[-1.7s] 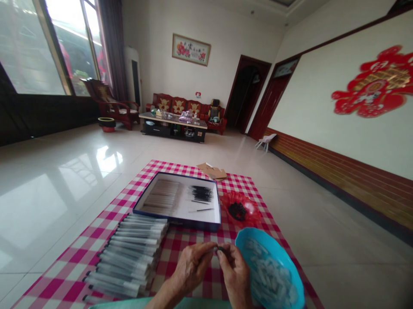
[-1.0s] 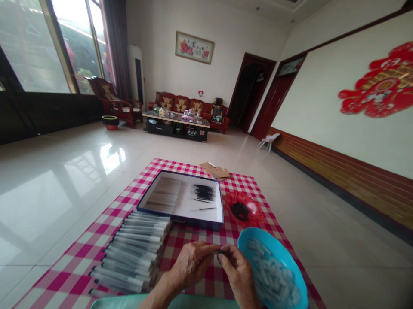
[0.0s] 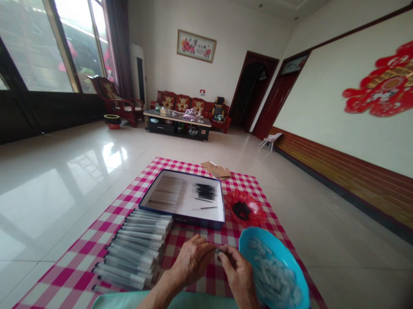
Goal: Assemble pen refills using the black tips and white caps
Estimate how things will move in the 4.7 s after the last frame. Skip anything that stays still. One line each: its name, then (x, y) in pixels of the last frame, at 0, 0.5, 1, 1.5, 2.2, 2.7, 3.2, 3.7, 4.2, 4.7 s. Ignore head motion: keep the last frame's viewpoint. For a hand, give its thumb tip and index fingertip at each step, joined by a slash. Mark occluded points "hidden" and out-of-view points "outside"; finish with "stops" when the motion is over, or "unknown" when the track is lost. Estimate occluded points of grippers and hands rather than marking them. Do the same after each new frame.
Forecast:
clear pen barrel with black refill: (206, 250) (200, 247) (199, 246) (199, 247) (203, 242) (200, 235) (211, 242) (215, 248) (214, 258) (216, 270)
small black pen tip: (218, 251) (218, 253) (218, 252) (217, 253) (209, 255) (202, 256) hidden hidden hidden hidden
translucent white pen cap: hidden hidden hidden hidden hidden hidden hidden hidden (242, 252) (230, 265)
left hand: (214, 250)/(214, 256) (216, 253)/(214, 259) (214, 252)/(214, 257) (214, 252)/(212, 258) (214, 250)/(216, 248) (204, 232)/(205, 224) (214, 242)/(216, 235) (218, 251)/(221, 246) (216, 262)/(221, 259) (217, 275)/(219, 286)
right hand: (221, 252)/(220, 251) (222, 249)/(217, 261) (222, 250)/(217, 260) (220, 251)/(216, 262) (225, 246)/(218, 258) (211, 252)/(197, 276) (259, 249)/(254, 244) (257, 248)/(254, 245) (247, 258)/(241, 253) (239, 266)/(229, 261)

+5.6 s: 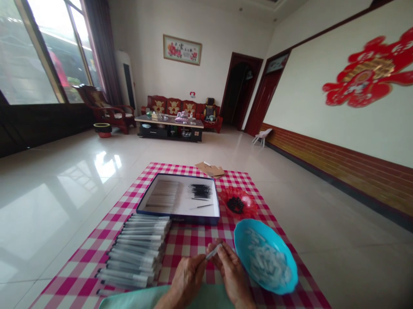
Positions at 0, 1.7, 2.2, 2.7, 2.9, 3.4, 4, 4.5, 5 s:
clear pen barrel with black refill: (206, 258) (195, 236) (189, 231) stops
translucent white pen cap: (215, 251) hidden (202, 232) stops
clear pen barrel: hidden hidden hidden hidden (166, 197) (198, 219) (195, 230) (196, 230) (200, 233)
left hand: (207, 260)/(209, 272) (189, 245)/(195, 246) (191, 241)/(194, 244) (171, 202)/(170, 197) (172, 203)/(171, 198) (199, 216)/(201, 219) (197, 228)/(201, 234) (196, 228)/(202, 233) (201, 231)/(204, 224)

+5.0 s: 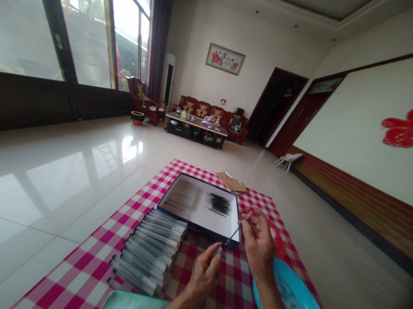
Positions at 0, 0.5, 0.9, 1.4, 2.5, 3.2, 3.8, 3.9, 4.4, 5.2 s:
clear pen barrel: (217, 254) (225, 269) (224, 273) (223, 266) (214, 259) (214, 258) (215, 261) (216, 262) (219, 264) (220, 267)
thin black ink refill: (233, 234) (253, 263) (252, 267) (234, 267) hidden hidden hidden hidden hidden hidden
small black pen tip: hidden hidden hidden hidden hidden hidden (253, 246) (251, 255) (231, 264) (233, 268)
left hand: (220, 253)/(222, 245) (225, 275)/(235, 266) (225, 278)/(236, 269) (224, 271)/(233, 263) (220, 270)/(228, 261) (220, 270)/(228, 261) (218, 271)/(229, 263) stops
right hand: (246, 221)/(253, 209) (271, 260)/(278, 252) (267, 266)/(274, 258) (244, 272)/(241, 266) (265, 223)/(261, 220) (258, 236)/(252, 233) (253, 246)/(253, 246) (251, 255)/(249, 255) (233, 269)/(228, 260) (235, 271)/(229, 264)

